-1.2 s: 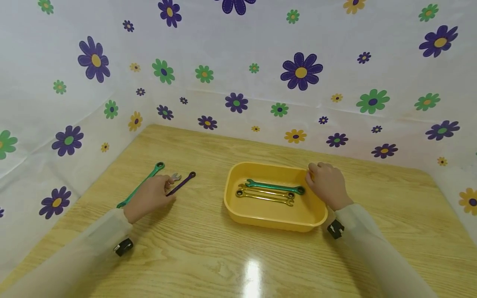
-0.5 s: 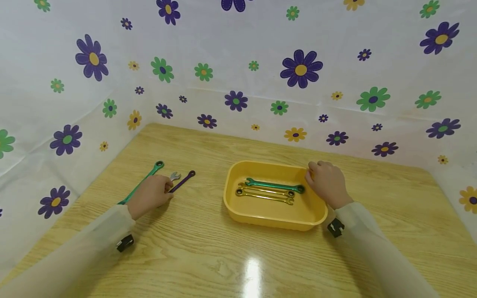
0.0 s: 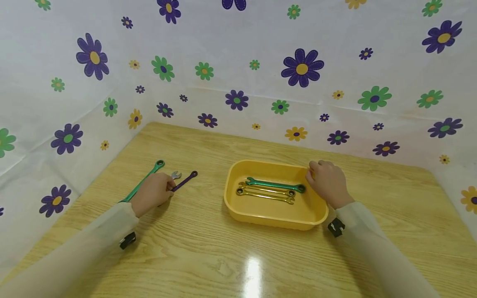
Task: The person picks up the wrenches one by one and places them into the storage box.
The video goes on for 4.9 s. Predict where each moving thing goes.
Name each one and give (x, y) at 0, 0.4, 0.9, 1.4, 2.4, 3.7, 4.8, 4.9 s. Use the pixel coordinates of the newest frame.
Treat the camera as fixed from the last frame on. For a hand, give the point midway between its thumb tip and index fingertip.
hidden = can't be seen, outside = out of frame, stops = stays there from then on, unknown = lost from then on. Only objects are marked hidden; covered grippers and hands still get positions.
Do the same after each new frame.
purple combination wrench: (178, 186) (180, 187) (181, 188) (181, 189) (182, 189) (183, 187) (213, 168) (219, 169)
left hand: (171, 188) (170, 189) (171, 190) (172, 191) (173, 191) (174, 189) (199, 172) (204, 173)

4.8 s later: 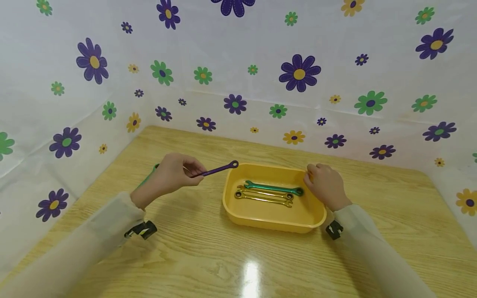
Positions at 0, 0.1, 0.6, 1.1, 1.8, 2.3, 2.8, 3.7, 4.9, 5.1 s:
purple combination wrench: (212, 171) (217, 172) (243, 176) (264, 178) (272, 187) (271, 196) (273, 200) (273, 206) stops
left hand: (197, 176) (203, 176) (226, 179) (246, 181) (257, 188) (256, 194) (258, 197) (260, 202) stops

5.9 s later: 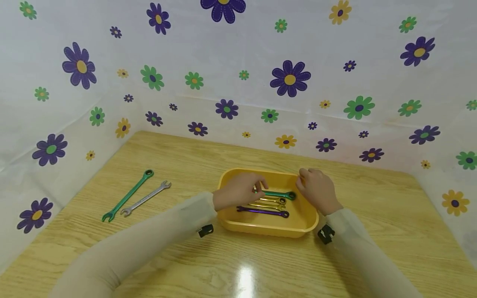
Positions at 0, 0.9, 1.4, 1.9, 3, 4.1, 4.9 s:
left hand: (256, 190) (211, 157) (183, 154) (159, 163) (148, 183) (149, 191) (148, 196)

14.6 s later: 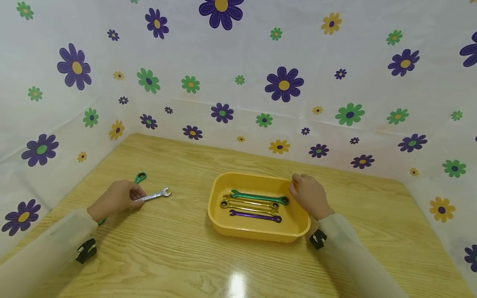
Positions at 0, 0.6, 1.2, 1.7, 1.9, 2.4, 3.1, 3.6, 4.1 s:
silver open-end wrench: (146, 198) (145, 191) (153, 169) (185, 168) (196, 171) (221, 178) (246, 194) (258, 204) (262, 210)
left hand: (144, 199) (143, 192) (148, 171) (178, 170) (188, 172) (211, 178) (236, 193) (246, 202) (254, 209)

